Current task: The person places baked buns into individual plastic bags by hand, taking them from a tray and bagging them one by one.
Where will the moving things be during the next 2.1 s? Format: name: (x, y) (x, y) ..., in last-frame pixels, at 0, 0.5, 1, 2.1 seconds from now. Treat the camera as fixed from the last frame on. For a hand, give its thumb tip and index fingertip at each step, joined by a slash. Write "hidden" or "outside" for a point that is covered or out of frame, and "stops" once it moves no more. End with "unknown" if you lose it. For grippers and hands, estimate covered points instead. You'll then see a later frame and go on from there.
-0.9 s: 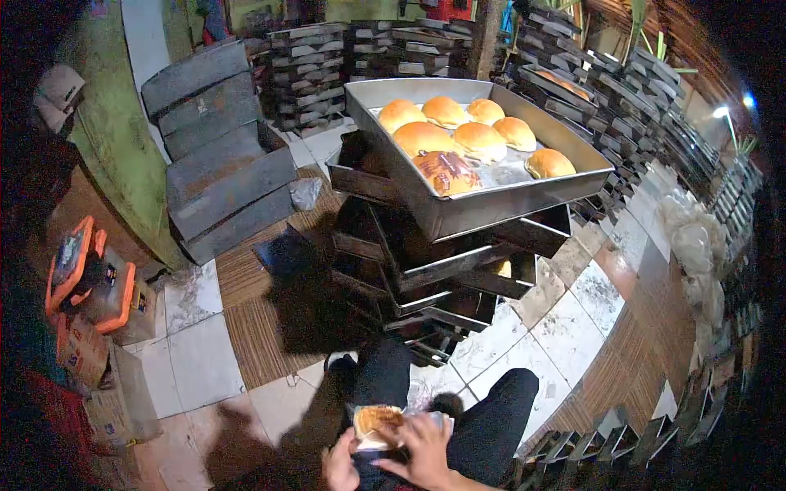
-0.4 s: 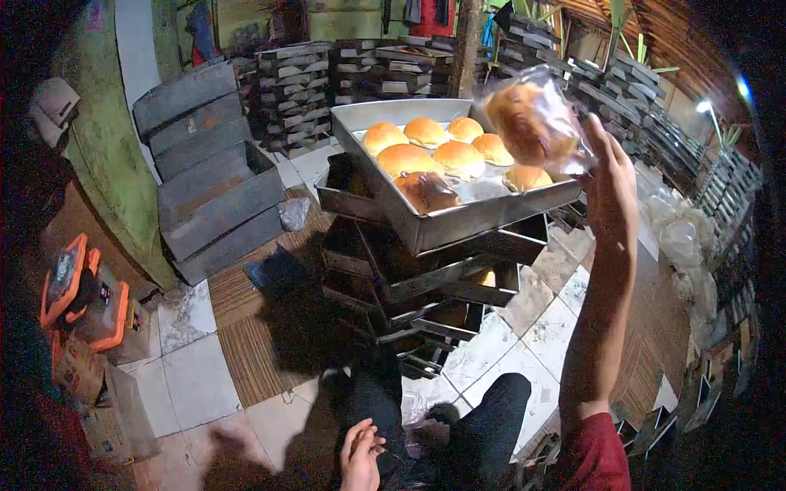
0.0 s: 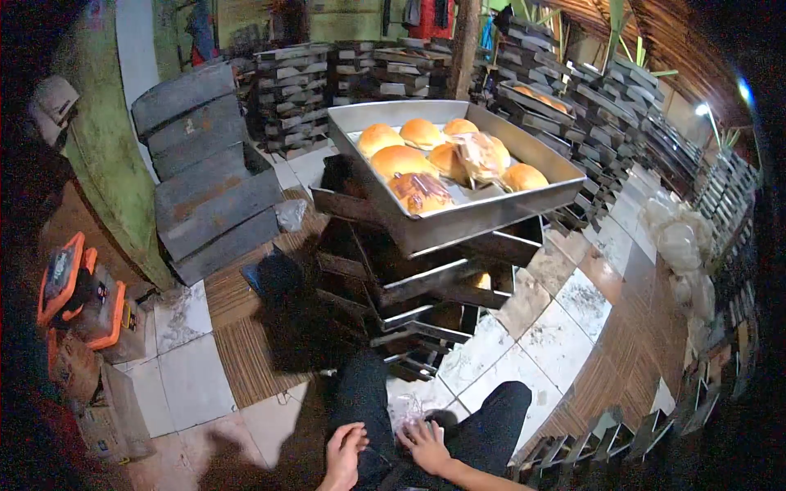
empty clear plastic bag: hidden (402, 430) (405, 419) (387, 409)
left hand: (359, 429)/(363, 425) (382, 422)/(386, 420) (372, 412)/(383, 404) (347, 394)/(362, 409)
right hand: (413, 442)/(406, 425) (410, 435)/(419, 433) (431, 397)/(430, 391) (516, 150)/(496, 131)

